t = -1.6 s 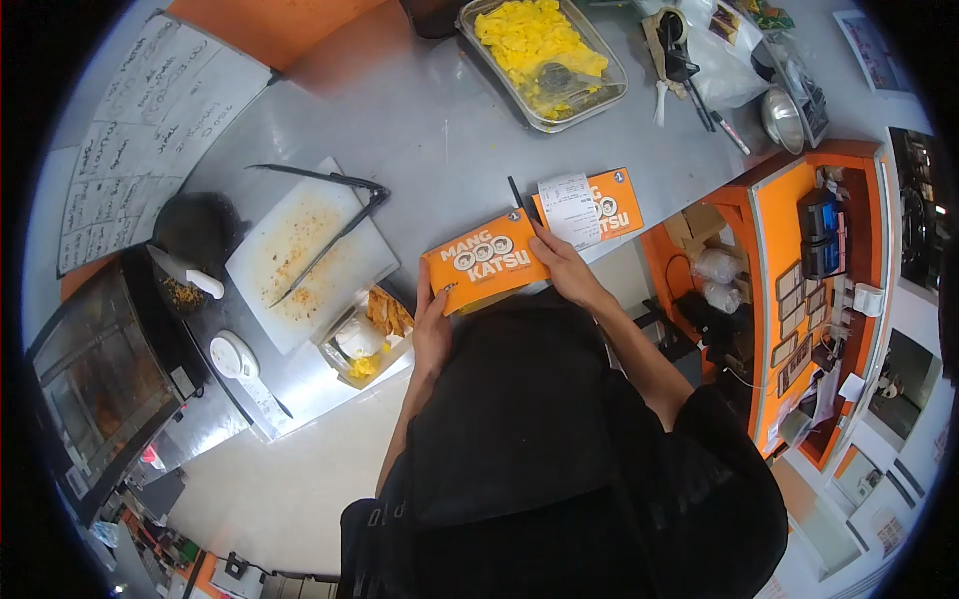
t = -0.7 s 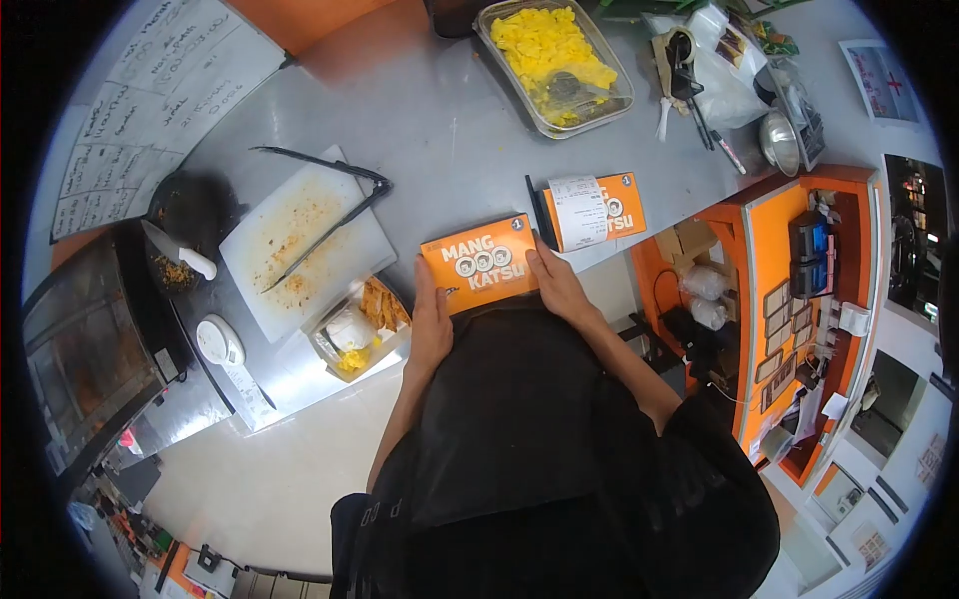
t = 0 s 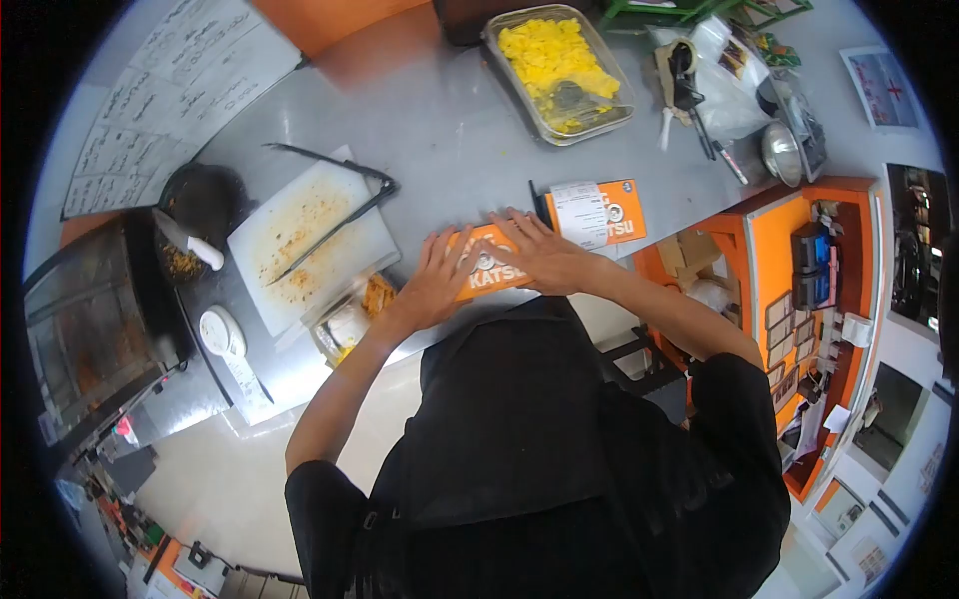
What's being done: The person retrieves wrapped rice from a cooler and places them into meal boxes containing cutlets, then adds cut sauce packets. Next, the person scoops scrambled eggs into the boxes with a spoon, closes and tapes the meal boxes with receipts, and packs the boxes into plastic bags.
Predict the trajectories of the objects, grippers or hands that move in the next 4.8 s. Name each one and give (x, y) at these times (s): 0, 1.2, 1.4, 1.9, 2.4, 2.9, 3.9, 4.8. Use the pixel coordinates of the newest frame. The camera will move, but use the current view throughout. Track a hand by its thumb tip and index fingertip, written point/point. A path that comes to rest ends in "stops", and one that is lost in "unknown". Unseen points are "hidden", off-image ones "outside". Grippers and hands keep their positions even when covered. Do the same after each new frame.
left hand: (474, 304)/(476, 244) (478, 306)/(496, 273) (490, 302)/(495, 273) (494, 294)/(494, 266) (503, 290)/(501, 258) (493, 295)/(501, 270) (298, 349)/(266, 340) (295, 355)/(296, 337)
right hand: (525, 283)/(483, 242) (703, 90)/(700, 91) (694, 88)/(686, 89) (693, 104)/(686, 105) (648, 187)/(641, 189) (506, 289)/(522, 255) (416, 290)/(411, 260) (372, 284)/(358, 264)

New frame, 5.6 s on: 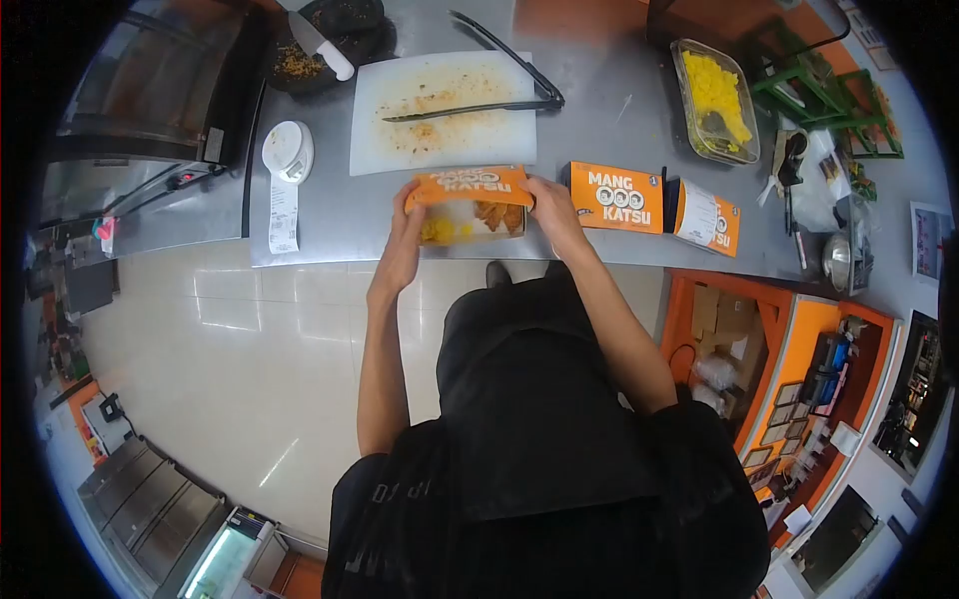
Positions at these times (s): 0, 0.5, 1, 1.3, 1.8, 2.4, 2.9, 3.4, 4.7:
orange Mang Katsu meal box: (470, 204) (457, 203) (451, 203) (460, 206) (450, 214) (442, 215) (454, 200) (469, 200) (479, 203)
left hand: (411, 201)/(418, 184) (413, 216)/(406, 186) (408, 188)/(404, 170) (420, 209)/(423, 194) (421, 246)/(406, 231) (418, 249)/(398, 234) (393, 208)/(382, 184) (429, 193)/(414, 163) (459, 253)/(481, 214)
right hand: (526, 185)/(520, 192) (517, 185)/(506, 178) (490, 182)/(507, 156) (484, 198)/(497, 172) (431, 247)/(395, 211) (421, 251)/(395, 221) (464, 187)/(473, 150) (487, 204)/(515, 157) (489, 244)/(467, 199)

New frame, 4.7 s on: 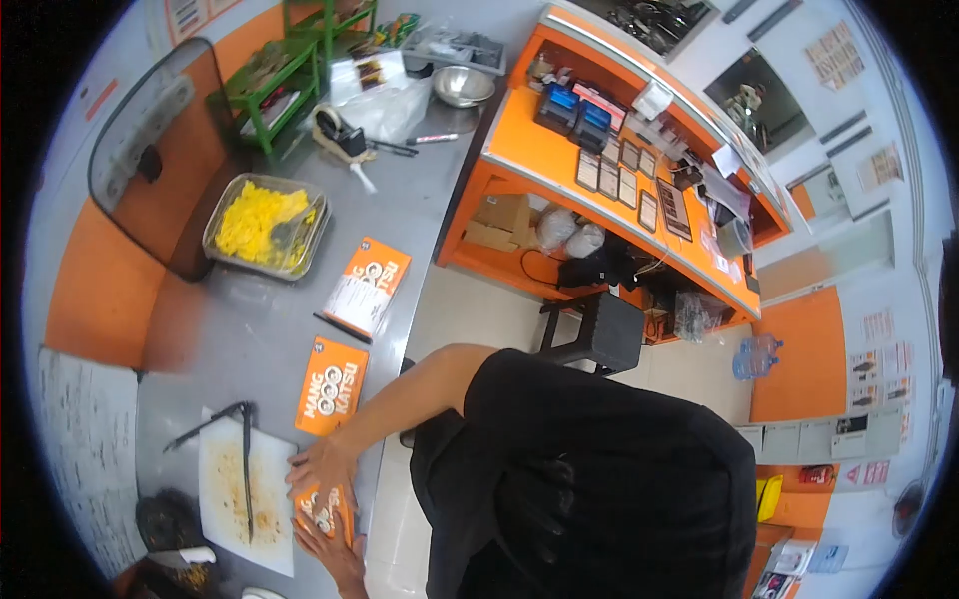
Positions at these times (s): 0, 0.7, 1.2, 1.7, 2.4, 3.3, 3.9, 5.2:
white paper receipt: outside outside outside outside outside outside outside (324, 475)
left hand: (363, 535)/(333, 509) (362, 528)/(314, 514) (364, 529)/(314, 513) (362, 529)/(315, 511) (349, 519)/(317, 506) (352, 526)/(336, 514) outside (332, 585)/(342, 590)
right hand: (359, 508)/(319, 517) (351, 130)/(358, 137) (353, 125)/(351, 136) (374, 141)/(373, 140) (350, 512)/(325, 491) (348, 514)/(323, 471) (360, 500)/(338, 460) (300, 480)/(307, 464)

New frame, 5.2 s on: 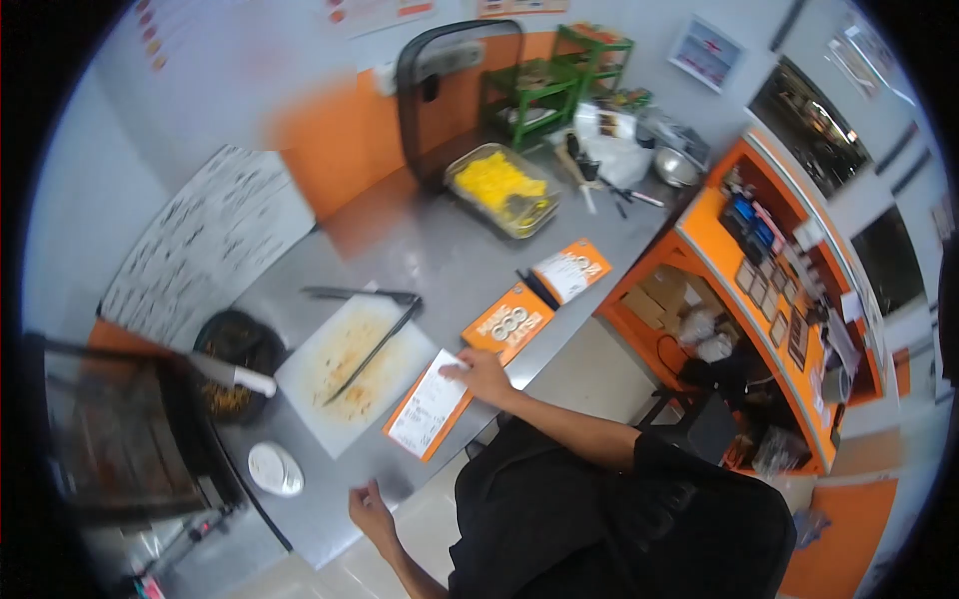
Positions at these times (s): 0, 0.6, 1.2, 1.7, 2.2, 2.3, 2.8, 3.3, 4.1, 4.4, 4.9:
white paper receipt: (429, 403) (409, 406) (421, 429) (420, 434) (426, 430) (433, 424) (424, 405) (426, 420) (426, 430) stops
left hand: (377, 483)/(379, 495) (435, 423)/(409, 408) (471, 392)/(442, 373) (467, 396)/(441, 374) (468, 396)/(442, 373) (471, 389)/(442, 369) (448, 397)/(419, 403) (435, 426)/(408, 435) (418, 443)/(399, 428) (417, 445)/(398, 430) (417, 443)/(384, 431)
right hand: (443, 371)/(453, 366) (464, 375)/(451, 349) (595, 160)/(596, 159) (597, 160)/(592, 166) (596, 172)/(592, 173) (597, 175)/(595, 176) (525, 209)/(517, 208) (392, 396)/(387, 396) (385, 409)/(390, 408) stops

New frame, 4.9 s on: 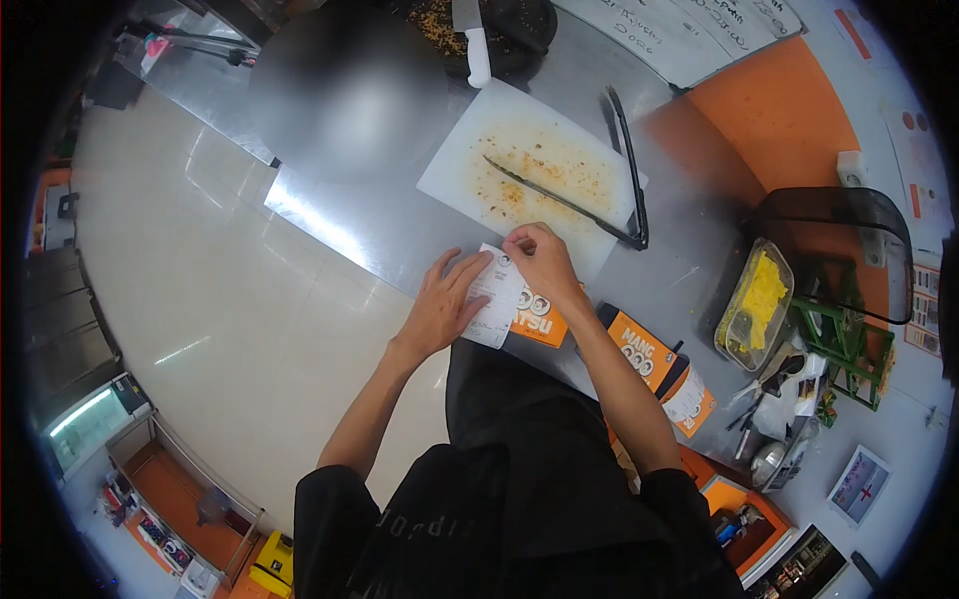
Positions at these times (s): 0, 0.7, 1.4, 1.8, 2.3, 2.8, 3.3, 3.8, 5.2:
white paper receipt: (493, 297) (492, 300) (515, 300) (502, 300) (486, 299) stops
left hand: (485, 299)/(489, 255) (478, 297)/(487, 260) (497, 340)/(549, 271) (506, 373)/(555, 295) (638, 478)/(652, 460) (728, 478)/(736, 465) (765, 463)/(773, 448) (750, 452)/(755, 432) (773, 447)/(782, 433)
right hand: (509, 241)/(511, 238) (507, 259)/(509, 260) (637, 378)/(650, 334) (663, 409)/(678, 391) (786, 439)/(784, 436) (790, 396)/(792, 393) (806, 397)/(809, 403) (831, 379)/(836, 375) (824, 399)/(821, 401)

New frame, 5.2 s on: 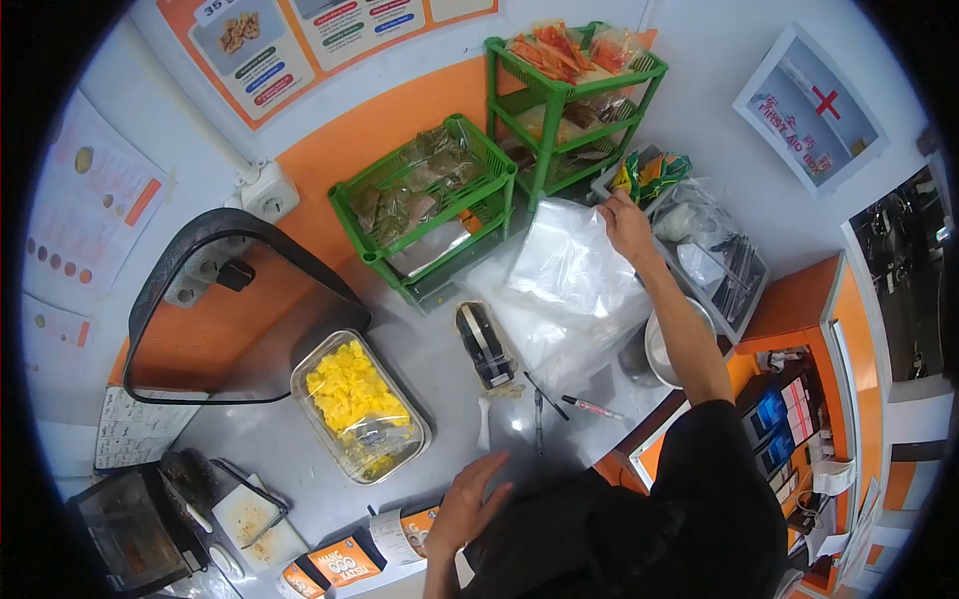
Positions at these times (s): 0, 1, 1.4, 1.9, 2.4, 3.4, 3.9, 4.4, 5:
clear plastic bag: (577, 247) (624, 177) (703, 101) (519, 501) (560, 490) outside outside outside outside
left hand: (512, 488)/(506, 454) (637, 287)/(612, 270) (582, 330)/(569, 290) (504, 489)/(501, 484) (505, 516)/(499, 525) outside outside outside outside
right hand: (597, 216)/(602, 220) (673, 133)/(671, 161) (860, 140)/(836, 129) (522, 494)/(528, 489) (611, 449)/(611, 447) outside (503, 598)/(495, 592) outside (479, 460)/(475, 452)

